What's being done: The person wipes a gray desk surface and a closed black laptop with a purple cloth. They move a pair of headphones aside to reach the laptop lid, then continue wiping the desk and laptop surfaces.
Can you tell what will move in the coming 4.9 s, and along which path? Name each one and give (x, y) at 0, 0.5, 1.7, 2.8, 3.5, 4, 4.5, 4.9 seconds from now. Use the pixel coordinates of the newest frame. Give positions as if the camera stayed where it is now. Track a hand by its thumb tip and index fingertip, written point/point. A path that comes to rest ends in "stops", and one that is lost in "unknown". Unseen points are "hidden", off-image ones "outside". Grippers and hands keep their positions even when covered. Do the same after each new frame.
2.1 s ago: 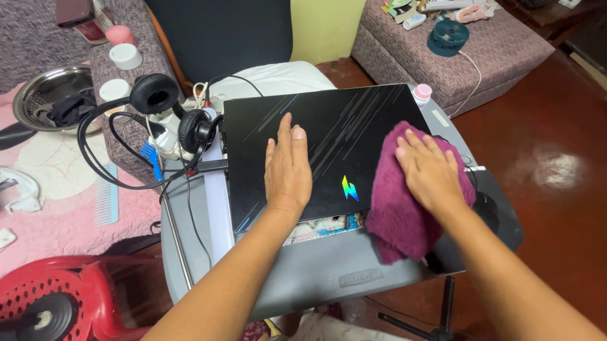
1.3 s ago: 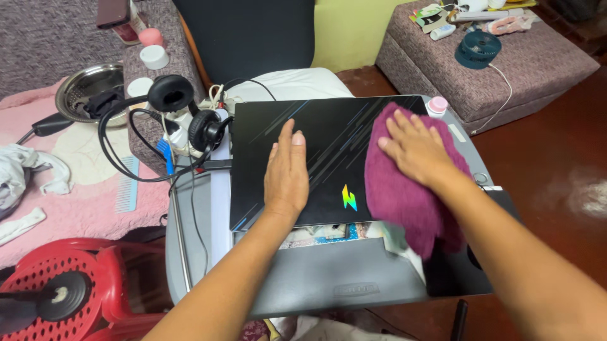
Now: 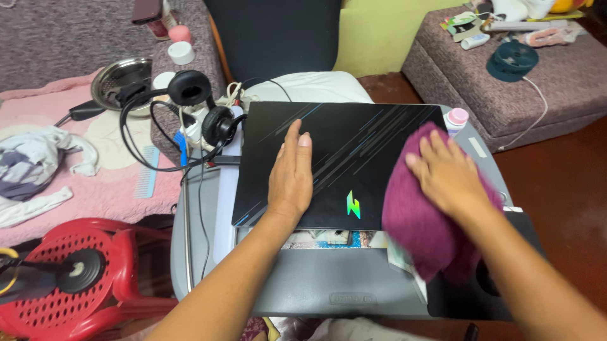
purple cloth: (432, 204) (409, 211) (392, 177) (420, 205) (412, 205) (410, 228) (400, 246) (401, 246)
right hand: (411, 160)/(424, 140) (375, 184)/(368, 158) (351, 147)/(355, 119) (391, 169)/(396, 142) (377, 176)/(388, 146) (384, 203)/(393, 176) (380, 222)/(387, 197) (393, 219)/(403, 194)

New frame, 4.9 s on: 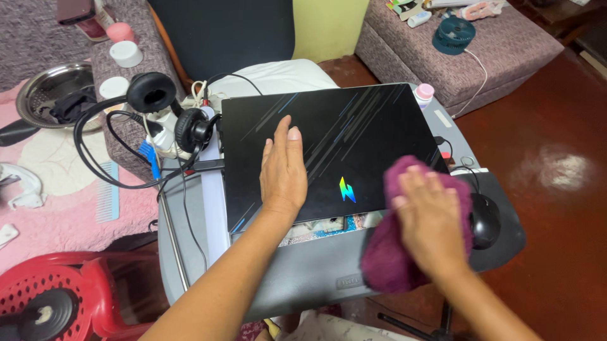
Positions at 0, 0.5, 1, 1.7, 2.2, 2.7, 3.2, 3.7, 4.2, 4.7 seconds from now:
purple cloth: (410, 225) (410, 214) (404, 194) (422, 175) (416, 160) (438, 188) (412, 157) (408, 153) (401, 160) (387, 157)
right hand: (399, 200)/(403, 175) (386, 186)/(388, 163) (377, 168)/(374, 145) (394, 138)/(391, 116) (393, 125)/(396, 104) (418, 152)/(419, 131) (385, 114)/(389, 94) (375, 116)/(373, 98) (366, 122)/(362, 101) (360, 111)/(363, 92)

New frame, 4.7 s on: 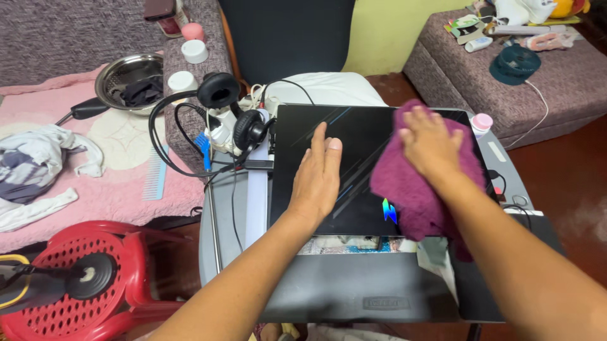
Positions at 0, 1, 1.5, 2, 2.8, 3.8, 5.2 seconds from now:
purple cloth: (422, 178) (406, 179) (401, 182) (408, 200) (431, 229) (419, 249) (344, 222)
left hand: (333, 142)/(322, 125) (329, 141)/(317, 120) (330, 141)/(319, 120) (328, 141)/(320, 121) (328, 136)/(320, 119) (295, 163)/(283, 142) (218, 162)/(242, 154)
right hand: (401, 130)/(406, 112) (383, 140)/(383, 118) (367, 152)/(366, 126) (371, 173)/(367, 146) (407, 204)/(403, 178) (393, 229)/(384, 205) (307, 202)/(293, 184)

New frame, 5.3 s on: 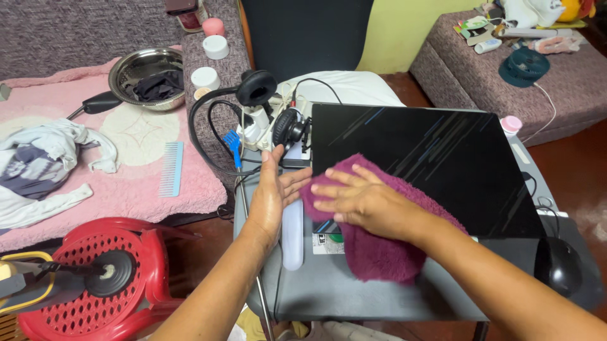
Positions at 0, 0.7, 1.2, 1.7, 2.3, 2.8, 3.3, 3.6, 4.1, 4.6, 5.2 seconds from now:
purple cloth: (381, 223) (378, 176) (368, 164) (366, 177) (373, 177) (371, 179) (363, 188) (374, 184) (386, 200) (424, 217) (468, 215)
black headset with microphone: (246, 119) (246, 119) (246, 119) (246, 119) (246, 119) (246, 119) (250, 120) (254, 116) (260, 94) (331, 78) (391, 137)
left hand: (263, 154)/(280, 148) (265, 148)/(280, 144) (267, 141)/(278, 134) (267, 139)/(276, 132) (263, 138)/(272, 131) (232, 137)/(223, 129) (224, 139)/(187, 141) (213, 132)/(217, 132) (209, 90)/(227, 92) (322, 74)/(331, 74) (427, 166)/(421, 157)
right hand: (343, 219)/(323, 204) (341, 147)/(330, 129) (334, 132)/(325, 115) (332, 144)/(325, 125) (338, 148)/(331, 126) (338, 142)/(334, 121) (332, 153)/(326, 132) (347, 146)/(342, 125) (361, 163)/(348, 144) (394, 181)/(383, 161) (459, 176)/(456, 156)

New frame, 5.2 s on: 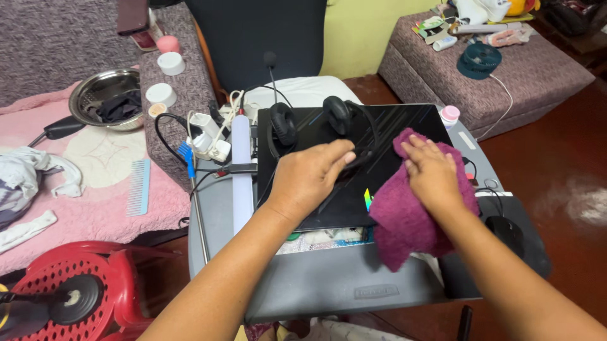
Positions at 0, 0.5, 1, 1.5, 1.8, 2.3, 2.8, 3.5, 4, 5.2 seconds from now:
purple cloth: (417, 201) (403, 215) (403, 213) (396, 208) (393, 194) (394, 191) (404, 216) (401, 206) (405, 204) (388, 195)
black headset with microphone: (324, 133) (327, 145) (323, 144) (325, 147) (329, 148) (329, 148) (327, 148) (328, 148) (329, 146) (329, 151)
left hand: (352, 157)/(349, 149) (355, 201)/(355, 190) (350, 199)/(352, 191) (354, 202)/(355, 194) (354, 205)/(356, 197) (354, 207)/(356, 197) (351, 203)/(353, 197) (351, 201)/(351, 201) stops
right hand: (405, 164)/(400, 145) (400, 181)/(390, 161) (385, 193)/(363, 177) (380, 177)/(372, 156) (385, 140)/(383, 117) (384, 133)/(379, 111) (386, 198)/(373, 179) (381, 177)/(365, 159) (385, 181)/(367, 160) (375, 145)/(367, 120)

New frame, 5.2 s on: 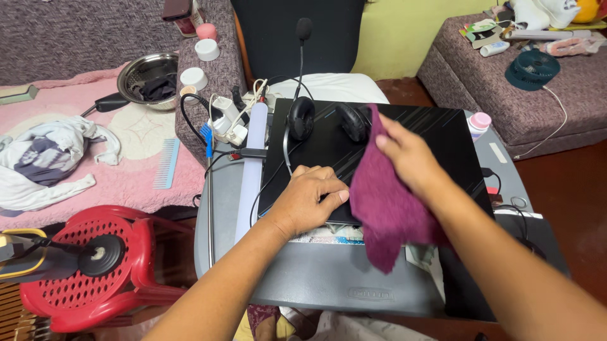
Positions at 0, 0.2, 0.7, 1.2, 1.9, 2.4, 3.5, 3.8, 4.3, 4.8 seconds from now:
purple cloth: (389, 194) (410, 214) (409, 224) (399, 225) (390, 220) (391, 217) (395, 208) (385, 208) (386, 208) (421, 191)
black headset with microphone: (329, 142) (328, 142) (332, 142) (341, 142) (339, 132) (341, 127) stops
left hand: (345, 197)/(347, 196) (345, 196)/(346, 194) (347, 194)/(349, 194) (360, 195)/(360, 186) (338, 191)/(339, 184) (344, 181)/(346, 174) stops
right hand: (380, 142)/(376, 116) (387, 190)/(378, 164) (383, 207)/(367, 185) (389, 196)/(376, 175) (383, 199)/(365, 177) (384, 195)/(365, 174) (393, 179)/(371, 156) (383, 187)/(364, 165) (386, 183)/(367, 161) (409, 147)/(393, 127)

